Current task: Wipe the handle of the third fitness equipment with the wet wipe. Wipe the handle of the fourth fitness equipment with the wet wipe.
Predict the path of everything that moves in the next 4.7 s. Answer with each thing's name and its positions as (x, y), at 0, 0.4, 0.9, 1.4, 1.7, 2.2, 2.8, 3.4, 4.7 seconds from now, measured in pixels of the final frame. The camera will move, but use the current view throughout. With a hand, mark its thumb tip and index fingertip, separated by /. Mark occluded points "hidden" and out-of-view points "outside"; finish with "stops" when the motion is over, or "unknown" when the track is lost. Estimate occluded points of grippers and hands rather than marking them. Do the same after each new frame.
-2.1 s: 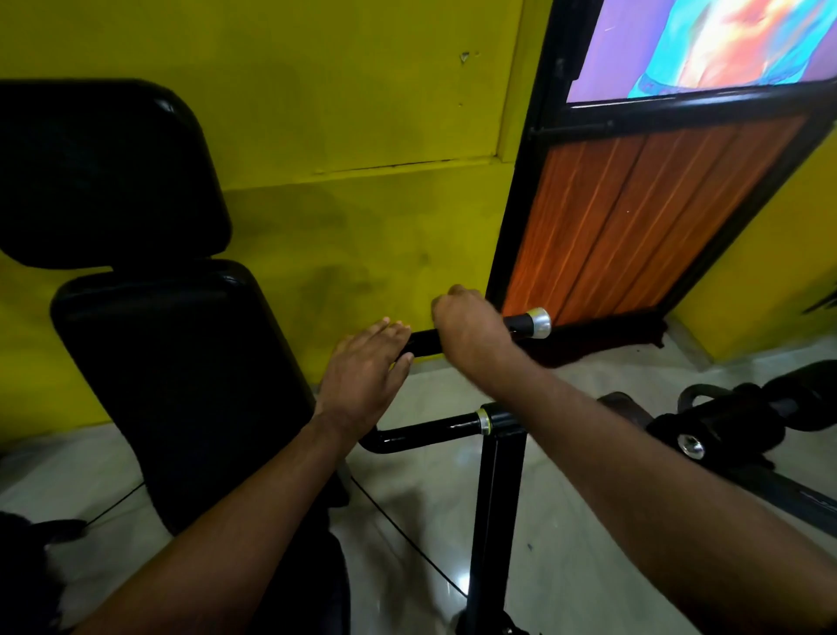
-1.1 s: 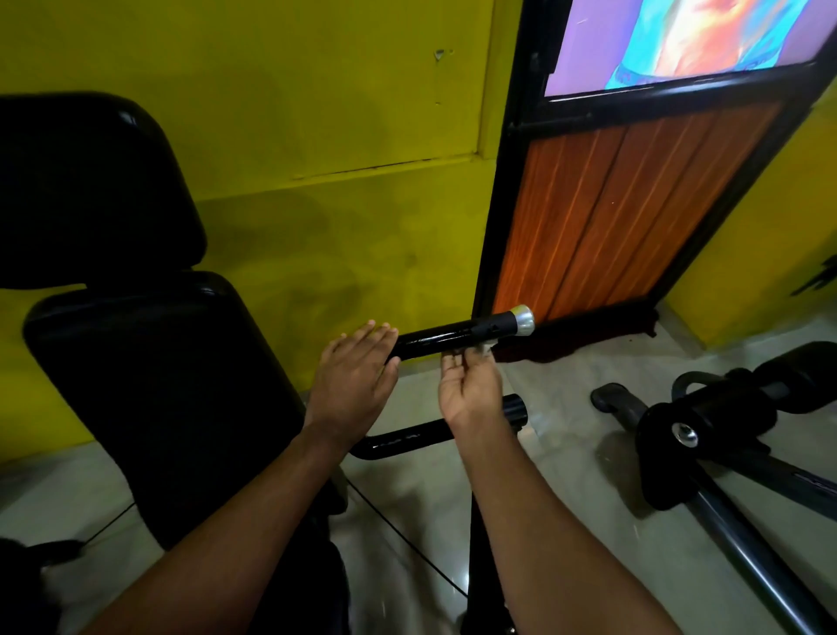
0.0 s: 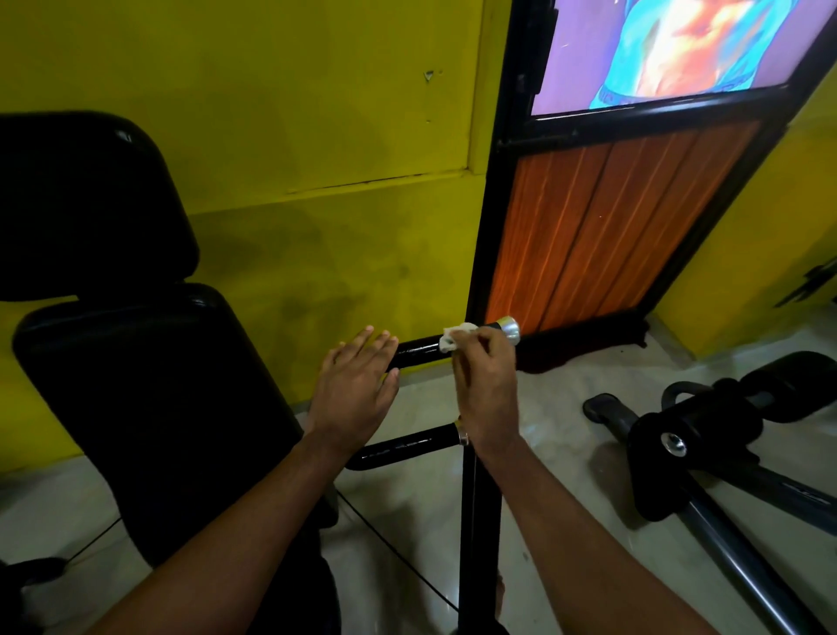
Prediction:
white wet wipe: (455, 336) (466, 336) (478, 335) (492, 334) (489, 353) (460, 362) (325, 415) hidden hidden
left hand: (394, 367)/(388, 341) (398, 364)/(394, 340) (404, 363)/(400, 337) (409, 359)/(406, 337) (409, 363)/(405, 336) (407, 377)/(406, 334) (249, 500)/(229, 459) unknown
right hand: (450, 360)/(448, 334) (471, 328)/(454, 322) (469, 324)/(459, 316) (490, 349)/(493, 343) (468, 357)/(473, 346) (443, 365)/(444, 353) (329, 433)/(332, 434) unknown

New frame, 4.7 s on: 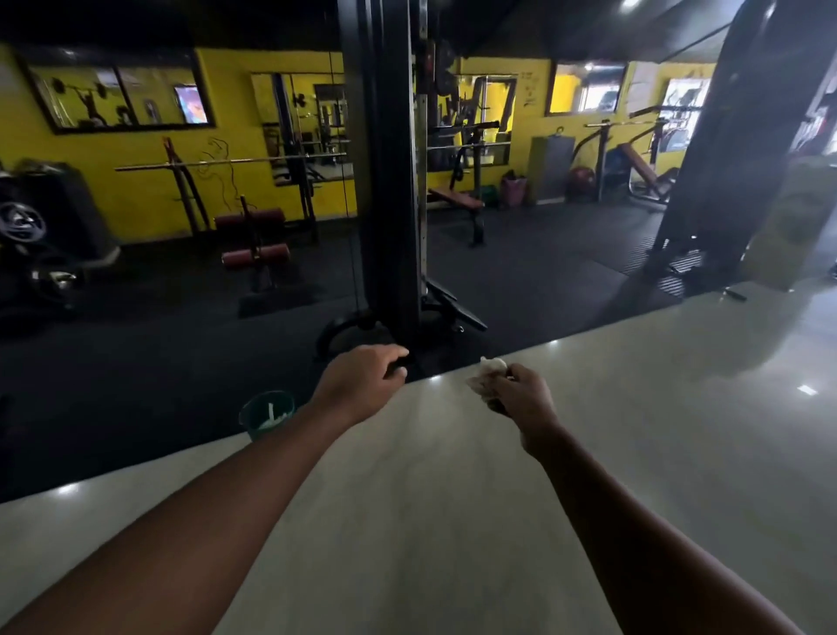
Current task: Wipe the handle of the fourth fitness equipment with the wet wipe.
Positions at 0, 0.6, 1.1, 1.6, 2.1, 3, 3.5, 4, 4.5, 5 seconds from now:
white wet wipe: (488, 377) (510, 236) (536, 194) (531, 172) (512, 144) (492, 125) (491, 128) (483, 132) (472, 134) (481, 138)
left hand: (409, 360)/(412, 340) (470, 236)/(471, 232) (516, 191)/(513, 189) (519, 159)/(516, 157) (510, 133)/(505, 127) (497, 132)/(493, 126) (494, 136)/(492, 129) stops
right hand: (487, 370)/(486, 373) (510, 229)/(510, 238) (536, 190)/(536, 196) (530, 166)/(528, 173) (513, 142)/(511, 145) (495, 128)/(490, 127) (492, 131)/(489, 128) (483, 132)/(480, 130) (475, 135)/(471, 136) (481, 137)/(479, 137)

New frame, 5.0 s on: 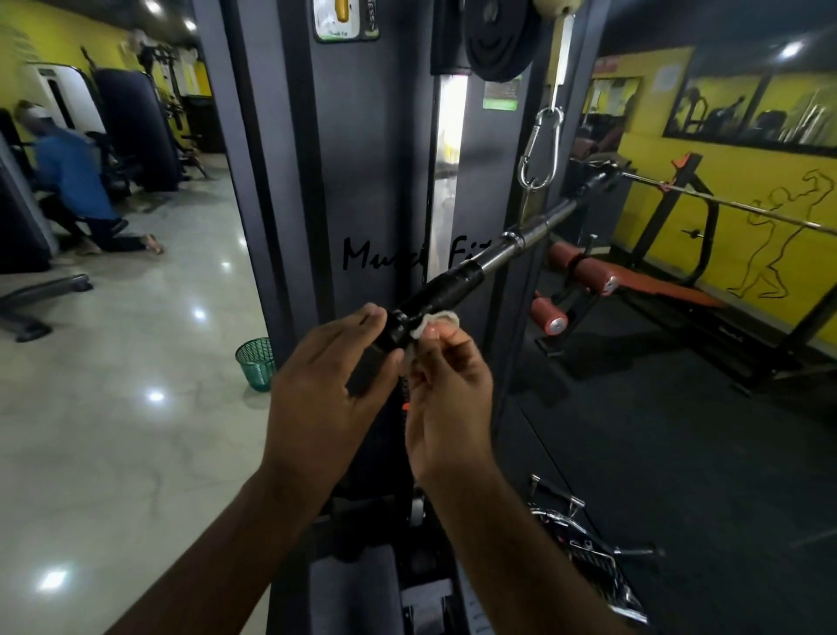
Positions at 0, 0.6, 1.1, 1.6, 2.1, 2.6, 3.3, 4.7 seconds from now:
white wet wipe: (435, 325) (414, 291) (413, 309) (439, 308) (497, 260) (505, 312) (461, 275) (618, 253)
short straight cable bar with black grips: (521, 238) (524, 237) (528, 237) (544, 242) (547, 239) (538, 245) (537, 238) (555, 229)
left hand: (397, 351)/(373, 310) (393, 348)/(372, 305) (415, 360)/(396, 319) (434, 353)/(415, 312) (448, 347)/(430, 309) (445, 342)/(427, 302) (424, 327)/(408, 286) (470, 277)/(467, 251)
right hand: (437, 323)/(432, 313) (411, 315)/(400, 304) (417, 292)/(407, 308) (449, 284)/(438, 301) (518, 276)/(510, 259) (497, 301)/(478, 288) (457, 327)/(444, 298) (624, 265)/(620, 250)

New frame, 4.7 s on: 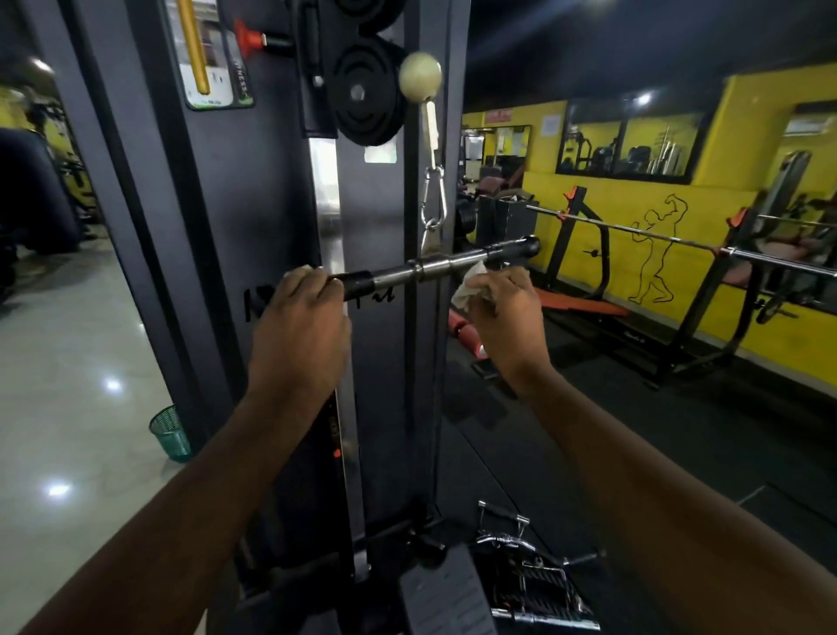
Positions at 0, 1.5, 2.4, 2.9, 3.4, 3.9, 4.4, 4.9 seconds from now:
white wet wipe: (469, 285) (457, 271) (488, 278) (485, 268) (475, 258) (455, 262) (471, 263) (498, 275)
short straight cable bar with black grips: (430, 267) (383, 282) (384, 278) (382, 282) (384, 280) (387, 277) (393, 276) (399, 275)
left hand: (330, 321)/(327, 297) (443, 283)/(437, 268) (445, 284)/(437, 269) (437, 284)/(435, 266) (439, 279)/(434, 263) (448, 278)/(440, 264) (454, 277)/(445, 263) (457, 270)/(447, 258)
right hand: (476, 295)/(471, 283) (478, 285)/(467, 265) (490, 291)/(493, 276) (474, 276)/(479, 268) (477, 269)/(465, 265) (463, 257)/(458, 267) (483, 256)/(471, 267) (497, 270)/(492, 262)

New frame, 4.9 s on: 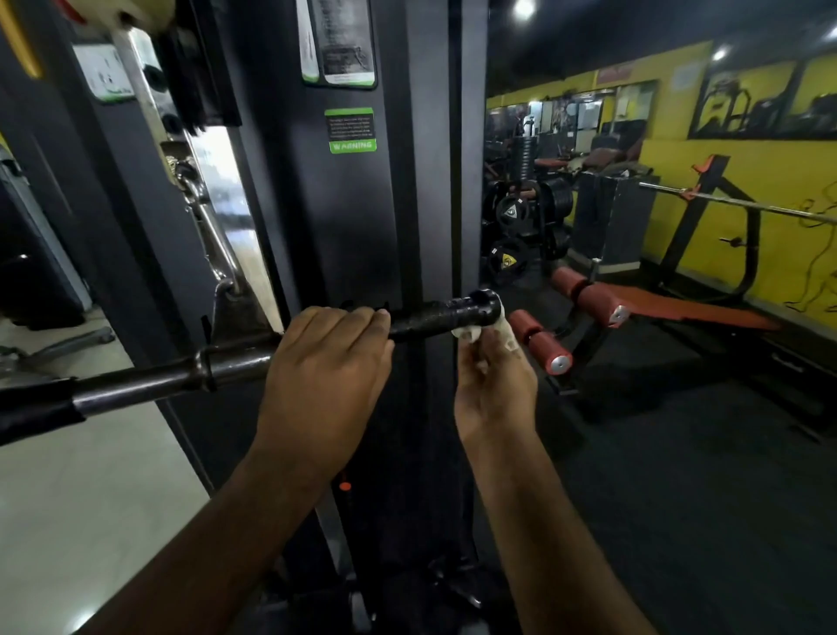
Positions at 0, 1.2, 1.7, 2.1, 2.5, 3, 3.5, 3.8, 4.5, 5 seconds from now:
white wet wipe: (484, 333) (399, 311) (482, 343) (535, 380) outside hidden hidden hidden hidden hidden
short straight cable bar with black grips: (241, 361) (240, 365) (255, 348) (298, 356) hidden hidden hidden hidden hidden hidden
left hand: (380, 338)/(372, 314) (374, 350)/(373, 329) (364, 370)/(372, 338) (449, 390)/(455, 361) outside unknown
right hand: (479, 325)/(478, 308) (420, 336)/(409, 310) (483, 367)/(477, 345) (532, 380)/(532, 371) outside unknown

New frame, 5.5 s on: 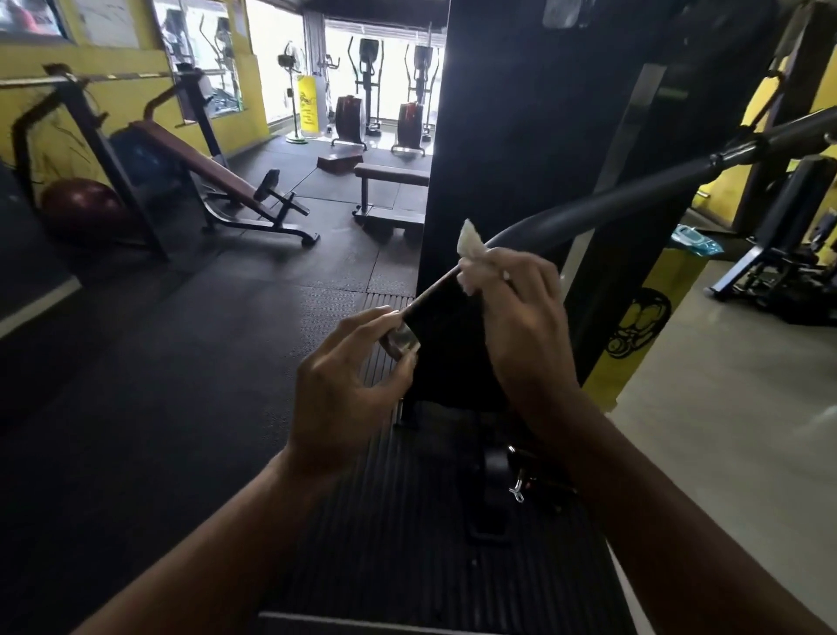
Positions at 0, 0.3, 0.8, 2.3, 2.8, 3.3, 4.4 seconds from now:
white wet wipe: (471, 251) (486, 316) (439, 336) (452, 307) (488, 336) (488, 350) (471, 293)
long black lat pulldown bar: (735, 154) (746, 160) (733, 163) (670, 158) (682, 154) (687, 156) (706, 150)
left hand: (406, 357)/(395, 316) (426, 370)/(412, 331) (419, 379)/(406, 344) (435, 395)/(427, 358) (441, 387)/(441, 346) (433, 370)/(433, 339) (437, 359)/(438, 328)
right hand: (470, 289)/(472, 260) (481, 330)/(485, 318) (442, 351)/(436, 329) (439, 307)/(445, 309) (472, 366)/(474, 349) (479, 346)/(479, 335) (483, 311)/(479, 293)

